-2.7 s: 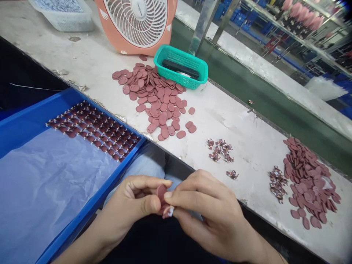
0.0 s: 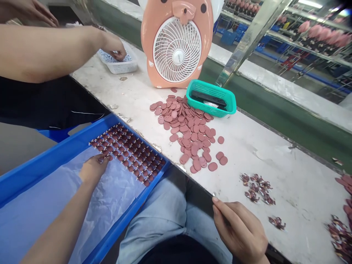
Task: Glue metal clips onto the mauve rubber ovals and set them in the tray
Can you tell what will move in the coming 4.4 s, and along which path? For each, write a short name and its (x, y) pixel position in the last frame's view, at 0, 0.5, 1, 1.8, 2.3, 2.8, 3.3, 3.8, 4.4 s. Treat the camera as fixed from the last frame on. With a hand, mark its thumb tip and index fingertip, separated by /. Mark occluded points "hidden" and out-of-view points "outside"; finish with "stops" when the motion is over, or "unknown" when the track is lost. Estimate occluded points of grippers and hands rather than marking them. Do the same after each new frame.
translucent glue bottle: (279, 154) (279, 154) (277, 152) (255, 251) (259, 226) outside outside outside outside
shiny metal clip: (102, 159) (105, 156) (108, 154) stops
mauve rubber oval: (184, 159) (184, 159) (178, 158) (185, 189) (192, 218) (207, 232) (210, 239) stops
left hand: (109, 160)/(105, 157) (148, 159)/(143, 148) (183, 163)/(181, 158) (214, 251)/(206, 242) (192, 215)/(195, 206) (209, 237)/(205, 215) (214, 245)/(207, 221) (215, 242)/(208, 220) (215, 242)/(208, 219)
right hand: (217, 204)/(213, 200) (301, 183)/(343, 182) (264, 150)/(267, 151) (221, 259)/(224, 237) (254, 224)/(249, 199) outside outside/(271, 262) outside/(281, 263) outside/(291, 259)

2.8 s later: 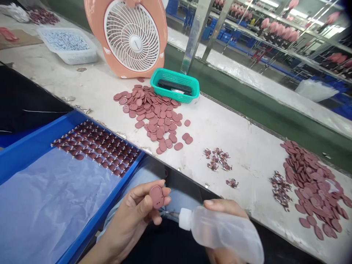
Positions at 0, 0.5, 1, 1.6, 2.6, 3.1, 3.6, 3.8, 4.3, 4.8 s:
translucent glue bottle: (221, 231) (213, 227) (219, 228) (220, 219) (216, 141) (215, 126) stops
mauve rubber oval: (157, 197) (155, 199) (155, 199) (155, 198) hidden hidden hidden (168, 185) (171, 196) (173, 198)
shiny metal clip: (232, 183) (232, 183) (232, 183) (232, 183) (232, 183) (232, 183) (224, 189) (220, 192) (180, 191) (176, 197)
right hand: (228, 245)/(210, 203) (210, 244)/(198, 203) (211, 246)/(204, 201) (216, 235)/(211, 196) (214, 149)/(208, 135) (226, 141)/(228, 134) (232, 201)/(226, 189) (226, 198)/(222, 188) (187, 201)/(180, 193) (184, 204)/(178, 197)

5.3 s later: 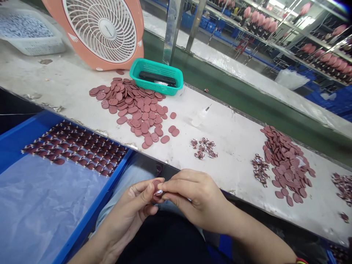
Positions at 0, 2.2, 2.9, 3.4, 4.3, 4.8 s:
mauve rubber oval: (157, 189) hidden (134, 183) (123, 173) (61, 166) (61, 165)
shiny metal clip: (159, 193) hidden (138, 189) (116, 185) (51, 170) (52, 167)
shiny metal clip: (206, 91) (232, 104) (215, 131) stops
right hand: (164, 195)/(159, 197) (229, 99)/(232, 98) (145, 198)/(141, 178) (129, 183)/(123, 179) (170, 172)/(163, 167) (204, 132)/(218, 118)

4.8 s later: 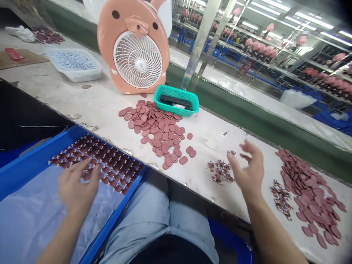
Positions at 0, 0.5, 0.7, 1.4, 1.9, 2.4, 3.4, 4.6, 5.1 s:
translucent glue bottle: (216, 141) (221, 144) (227, 155) (206, 200) (233, 214) (230, 239) (226, 231) (214, 133) (215, 134)
shiny metal clip: (79, 180) (86, 177) stops
mauve rubber oval: (166, 166) (170, 176) (172, 181) (183, 205) (159, 202) (166, 212) (168, 211) hidden hidden
shiny metal clip: hidden hidden hidden hidden hidden hidden (218, 117) (218, 117) (231, 130)
left hand: (102, 166)/(96, 161) (172, 171)/(175, 168) (181, 184)/(186, 178) (189, 210)/(189, 200) (159, 200)/(163, 189) (167, 212)/(169, 198) (170, 211)/(171, 199) unknown
right hand: (225, 156)/(238, 144) (217, 144)/(217, 143) (223, 155)/(222, 154) (197, 207)/(194, 191) (226, 220)/(222, 197) (235, 257)/(216, 215) (228, 244)/(215, 212) (214, 130)/(214, 127) (232, 106)/(234, 107)

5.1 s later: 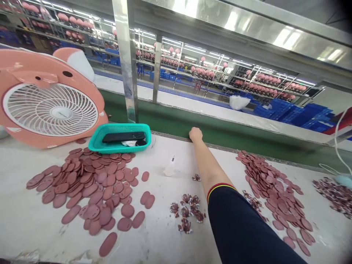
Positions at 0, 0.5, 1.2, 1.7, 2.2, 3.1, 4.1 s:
shiny metal clip: (148, 198) (169, 212) hidden hidden hidden hidden hidden
right hand: (186, 128)/(189, 128) (178, 195)/(177, 191) unknown

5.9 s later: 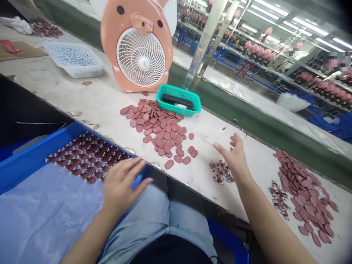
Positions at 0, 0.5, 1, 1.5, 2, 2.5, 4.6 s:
translucent glue bottle: (215, 136) (219, 148) (186, 223) (207, 196) (229, 233) (224, 233) (235, 132)
mauve rubber oval: (169, 164) (169, 185) (164, 195) (158, 209) (165, 214) (165, 215) hidden
left hand: (143, 176)/(139, 163) (164, 185)/(169, 180) (182, 234)/(180, 233) (152, 204)/(162, 196) (168, 217)/(166, 200) (168, 216)/(165, 201) unknown
right hand: (214, 146)/(232, 134) (204, 151)/(207, 149) (186, 243)/(180, 223) (205, 207)/(202, 186) (234, 263)/(215, 211) (229, 255)/(212, 213) (240, 121)/(244, 117)

